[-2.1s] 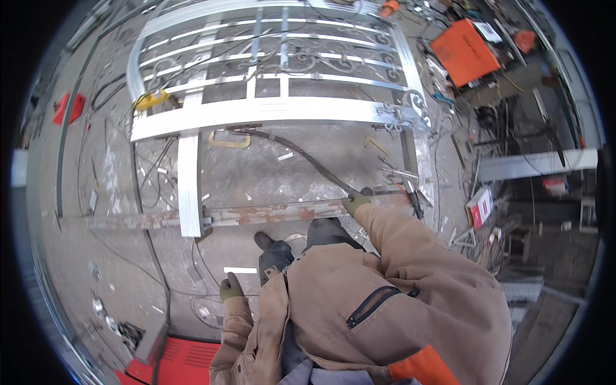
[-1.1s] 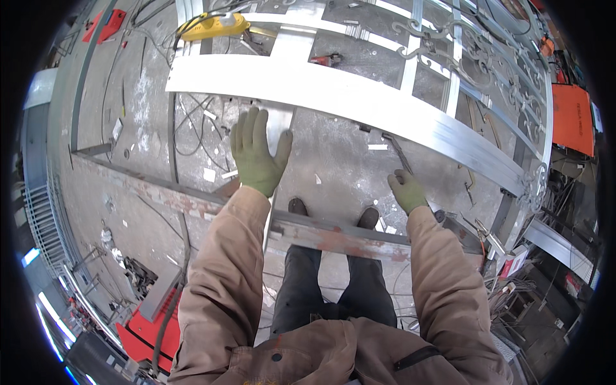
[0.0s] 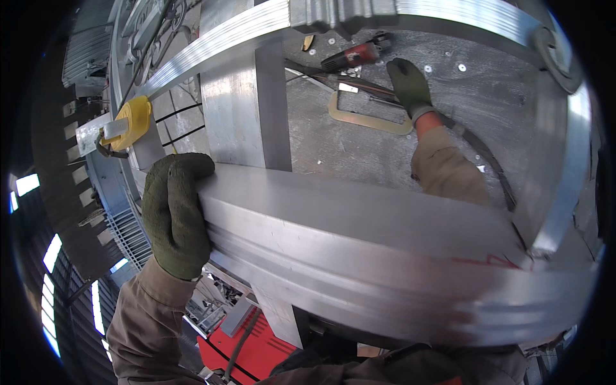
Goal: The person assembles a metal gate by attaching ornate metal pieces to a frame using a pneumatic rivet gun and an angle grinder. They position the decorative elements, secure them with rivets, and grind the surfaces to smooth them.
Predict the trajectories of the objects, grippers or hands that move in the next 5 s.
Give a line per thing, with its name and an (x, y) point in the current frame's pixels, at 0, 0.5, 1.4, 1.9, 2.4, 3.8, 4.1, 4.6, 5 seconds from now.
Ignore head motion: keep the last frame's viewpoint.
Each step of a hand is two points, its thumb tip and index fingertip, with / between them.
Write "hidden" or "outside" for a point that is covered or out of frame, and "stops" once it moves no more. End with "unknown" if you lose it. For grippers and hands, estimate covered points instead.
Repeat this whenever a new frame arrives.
red and black angle grinder: (360, 55) (360, 55) (354, 59) (362, 61) (379, 246) hidden hidden hidden hidden
left hand: (181, 179)/(202, 169) (180, 174)/(204, 169) (190, 175)/(209, 165) (181, 163)/(208, 161) (200, 153)/(223, 157) unknown
right hand: (389, 62)/(393, 60) (380, 48)/(387, 43) (376, 48)/(383, 43) (396, 70)/(396, 66) (414, 234)/(415, 236) unknown

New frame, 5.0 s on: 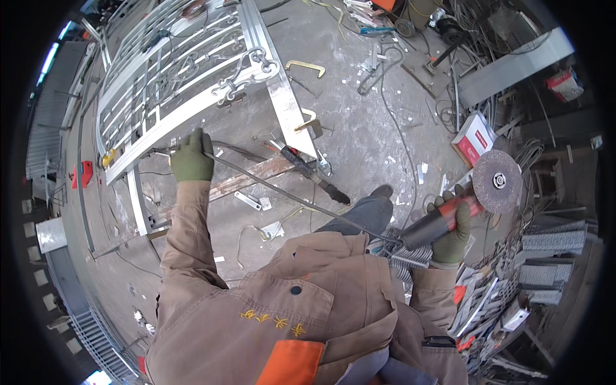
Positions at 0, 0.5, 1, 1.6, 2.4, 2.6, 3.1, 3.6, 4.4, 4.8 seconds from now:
red and black angle grinder: (454, 211) (436, 58) outside outside (270, 2) (266, 6) (262, 20) (265, 29) stops
left hand: (206, 134)/(201, 131) (270, 85)/(268, 79) (361, 11)/(346, 23) outside/(310, 5) outside/(284, 10) outside/(283, 12) (280, 55)/(270, 71) (271, 64)/(260, 72) stops
right hand: (466, 205)/(458, 188) (430, 53)/(429, 48) outside outside (260, 6)/(264, 10) (260, 9)/(262, 14) (267, 22)/(261, 27) (272, 30)/(266, 33) stops

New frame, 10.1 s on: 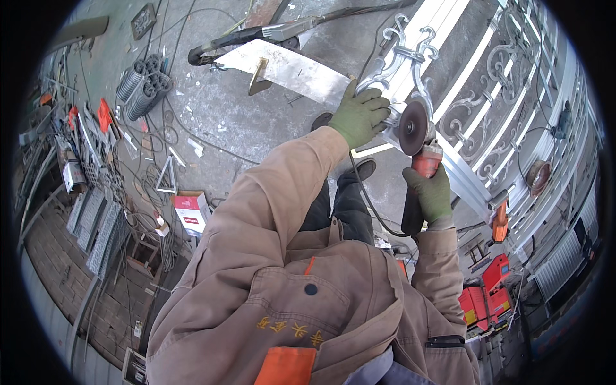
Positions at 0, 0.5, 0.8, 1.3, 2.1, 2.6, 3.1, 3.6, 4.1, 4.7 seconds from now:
red and black angle grinder: (424, 167) (423, 172) (424, 168) (425, 167) (423, 170) (419, 172) (441, 208) (429, 213) (425, 202) (410, 184)
left hand: (381, 126)/(386, 114) (380, 125)/(386, 114) (380, 125)/(386, 113) (381, 124)/(386, 114) (380, 126)/(386, 113) (380, 125)/(386, 112) (379, 122)/(386, 109) (386, 252)/(369, 238) (375, 242)/(368, 230) (362, 232)/(361, 217)
right hand: (408, 171)/(421, 163) (406, 177)/(419, 169) (408, 172)/(420, 165) (408, 172)/(420, 166) (407, 176)/(418, 167) (403, 177)/(415, 171) (440, 207)/(433, 194) (433, 206)/(425, 191) (427, 192)/(418, 185) (414, 165)/(401, 159)

